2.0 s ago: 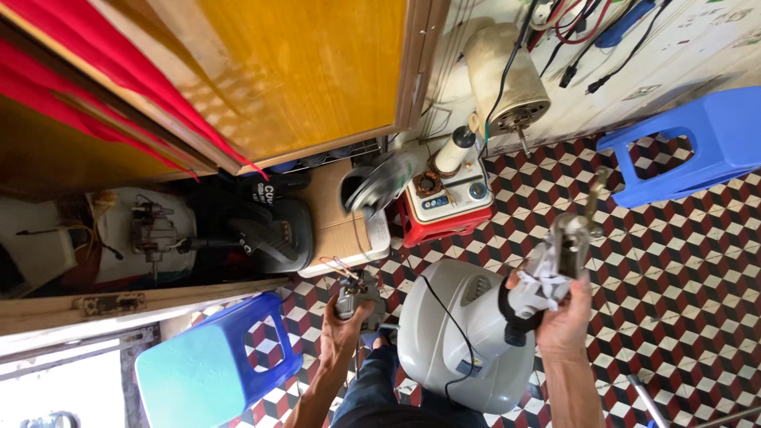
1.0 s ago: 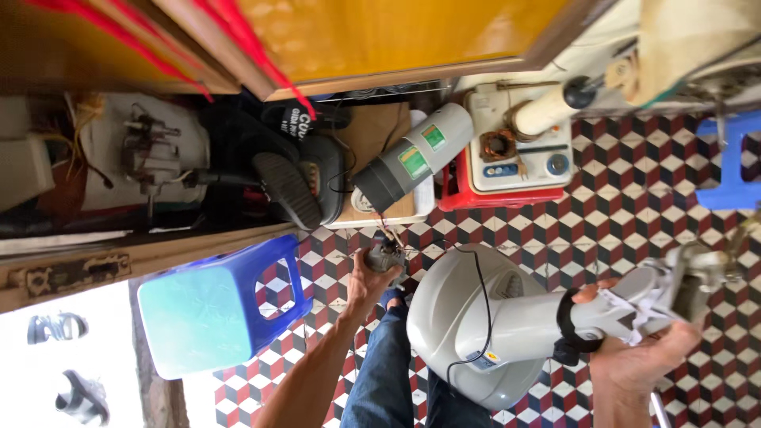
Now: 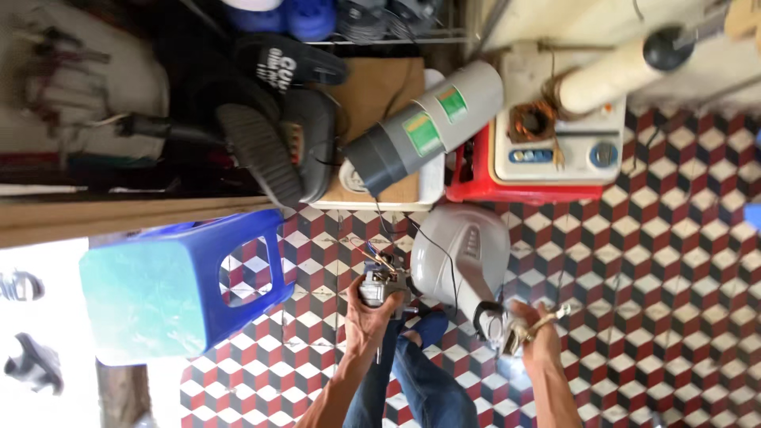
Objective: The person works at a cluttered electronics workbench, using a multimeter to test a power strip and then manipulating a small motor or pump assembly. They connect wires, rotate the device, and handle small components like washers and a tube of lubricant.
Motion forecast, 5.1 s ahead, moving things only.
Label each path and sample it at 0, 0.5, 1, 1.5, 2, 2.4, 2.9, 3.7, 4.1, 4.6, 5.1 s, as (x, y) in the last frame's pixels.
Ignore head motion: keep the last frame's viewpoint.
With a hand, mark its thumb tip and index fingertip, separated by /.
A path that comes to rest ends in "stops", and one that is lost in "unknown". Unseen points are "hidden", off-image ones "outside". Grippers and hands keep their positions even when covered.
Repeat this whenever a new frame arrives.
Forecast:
metal fan motor with wires: (382, 283) (347, 303) (344, 303) (362, 301) (363, 292) (366, 290) (366, 281) (455, 331) (498, 392) (398, 395) (356, 349)
grey handheld vacuum cleaner: (422, 128) (419, 128) (423, 122) (438, 103) (502, 60) (510, 63) (515, 74) (521, 66) stops
left hand: (398, 297)/(364, 279) (361, 308)/(332, 299) (358, 307)/(330, 299) (375, 305)/(343, 294) (380, 296)/(348, 285) (382, 297)/(348, 284) (384, 290)/(348, 278) (451, 348)/(432, 321) (506, 422)/(474, 371) (400, 419)/(377, 388) (353, 365)/(339, 345)
right hand: (576, 298)/(570, 295) (346, 192)/(368, 131) (378, 150)/(388, 108) (443, 93)/(454, 68) (573, 29)/outside (585, 29)/(579, 24) (619, 30)/(600, 46) (621, 387)/(588, 366) outside (485, 332)/(505, 330) (515, 337)/(519, 349)

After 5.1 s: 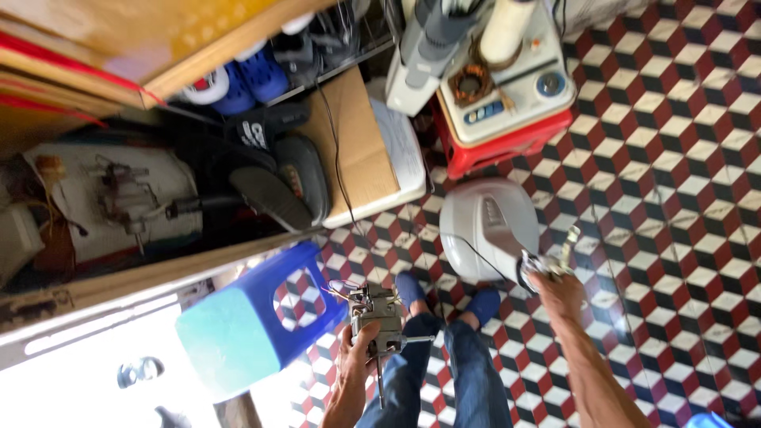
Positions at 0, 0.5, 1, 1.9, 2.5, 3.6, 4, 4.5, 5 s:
grey plastic fan stand with base: (492, 233) (535, 230) (540, 231) (540, 231) (540, 231) (540, 231) (555, 230) (633, 256) outside
metal fan motor with wires: (376, 319) (376, 280) (447, 258) (529, 307) (499, 290) outside outside outside outside
left hand: (371, 328)/(366, 322) (372, 285)/(362, 283) (474, 279)/(419, 230) (422, 8)/outside outside/(420, 10) (564, 279)/(564, 238) (619, 301)/(584, 257) outside/(741, 240) unknown
right hand: (532, 274)/(544, 285) (588, 277)/(620, 282) (439, 290)/(472, 256) (567, 311)/(534, 287) (540, 292)/(510, 274) outside outside outside outside

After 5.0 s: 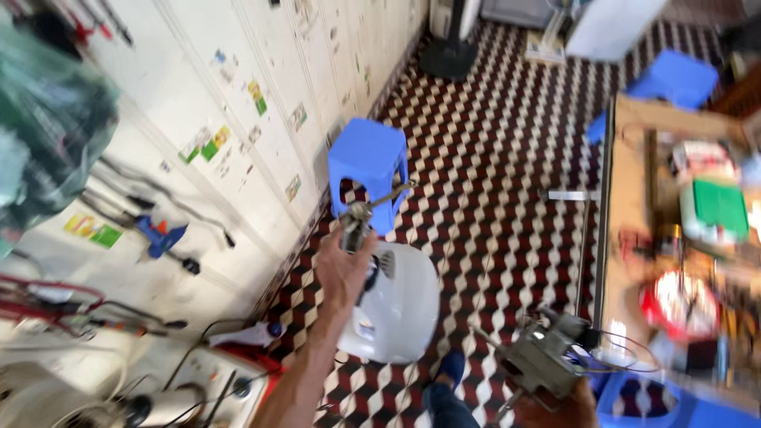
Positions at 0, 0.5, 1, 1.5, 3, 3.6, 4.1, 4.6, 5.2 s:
grey plastic fan stand with base: (383, 295) (373, 146) (374, 124) (369, 119) (356, 121) (382, 126) stops
metal fan motor with wires: (545, 357) (517, 145) (446, 33) outside outside (353, 4) (363, 17) (361, 23) (360, 34)
left hand: (373, 235)/(364, 239) (375, 60)/(355, 53) (368, 37)/(356, 36) (371, 32)/(349, 23) (371, 25)/(350, 15) (351, 12)/(311, 0) (369, 9)/(339, 1) (374, 21)/(348, 9) (377, 78)/(370, 81)
right hand: (584, 368)/(544, 336) (549, 128)/(529, 125) outside/(446, 12) outside outside outside outside (395, 19)/(387, 25) (457, 108)/(462, 114)

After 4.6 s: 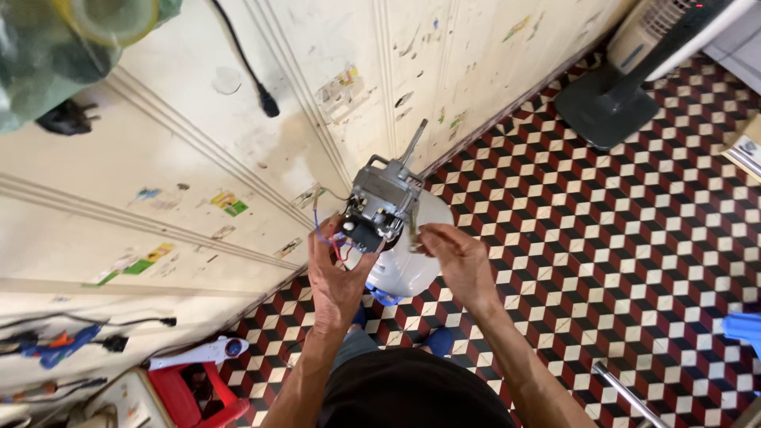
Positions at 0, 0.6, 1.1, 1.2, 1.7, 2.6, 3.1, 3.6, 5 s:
left hand: (377, 249)/(339, 216) (369, 287)/(365, 273) (428, 344)/(424, 361) (442, 359)/(434, 375) (545, 385)/(538, 384) outside outside outside outside
right hand: (426, 239)/(415, 231) (492, 333)/(501, 330) (468, 427)/outside outside outside outside outside outside outside

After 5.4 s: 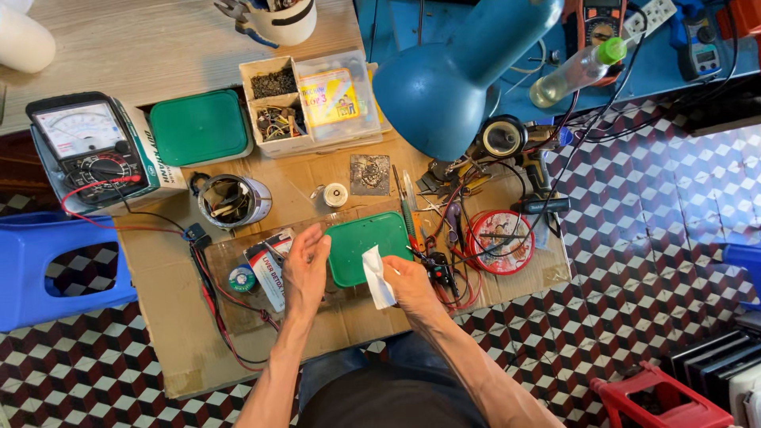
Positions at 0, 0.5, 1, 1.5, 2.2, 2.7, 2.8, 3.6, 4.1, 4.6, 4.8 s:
white tissue: (377, 277) (375, 257) (272, 286) (291, 319) (311, 243) (350, 236) (357, 227) (421, 233) (375, 272) (348, 250) hidden
left hand: (328, 241)/(319, 227) (372, 269)/(362, 245) (260, 288)/(265, 273) (277, 315)/(286, 302) (288, 258)/(295, 237) (355, 231)/(359, 230) (361, 223)/(365, 227) (405, 231)/(426, 221) (361, 264)/(378, 259) (332, 241)/(350, 235) (317, 209)/(320, 192)
right hand: (378, 263)/(370, 271) (372, 248)/(361, 251) (339, 223)/(340, 217) (332, 193)/(340, 188) (330, 239)/(329, 236) (381, 247)/(361, 238) (388, 248)/(368, 235) (432, 242)/(429, 232) (381, 270)/(383, 265) (370, 245)/(368, 245) (380, 241)/(380, 234)

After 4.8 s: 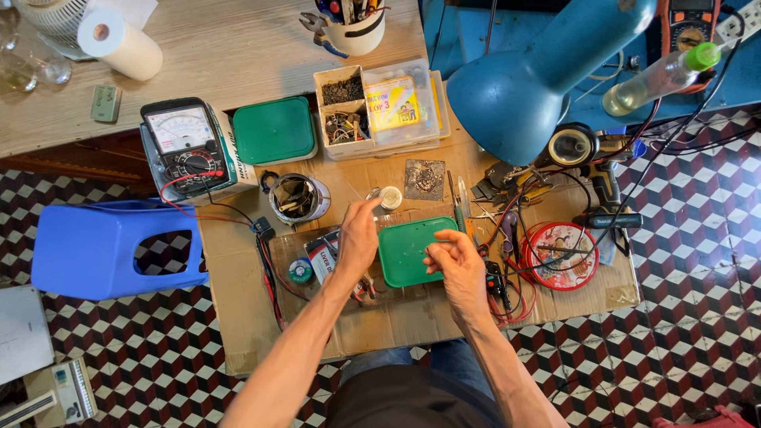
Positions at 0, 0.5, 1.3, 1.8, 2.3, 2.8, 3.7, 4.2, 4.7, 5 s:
white tissue: hidden hidden hidden hidden hidden (380, 336) (295, 330) (378, 350) (377, 323) (385, 320)
small white bottle with red label: (390, 199) (398, 194) (451, 237) (403, 267) (403, 267) (403, 267) (403, 267) (403, 267) (396, 268) (408, 270)
white bottle cap: (390, 196) (398, 191) (419, 213) (320, 239) (362, 313) (390, 311) (288, 306) stops
left hand: (375, 214)/(378, 197) (399, 207)/(405, 181) (408, 204)/(421, 218) (306, 235)/(334, 236) (352, 301)/(365, 305) (376, 307)/(387, 302) (281, 313)/(280, 311) (373, 315)/(382, 311) (366, 298)/(371, 294) (382, 295)/(386, 290)
right hand: (435, 249)/(435, 242) (468, 255)/(463, 247) (473, 211)/(463, 200) (468, 241)/(461, 234) (431, 294)/(427, 287) (414, 300)/(414, 294) (411, 274)/(413, 270) (386, 316)/(387, 314) (402, 287)/(382, 261) (410, 292)/(403, 262)

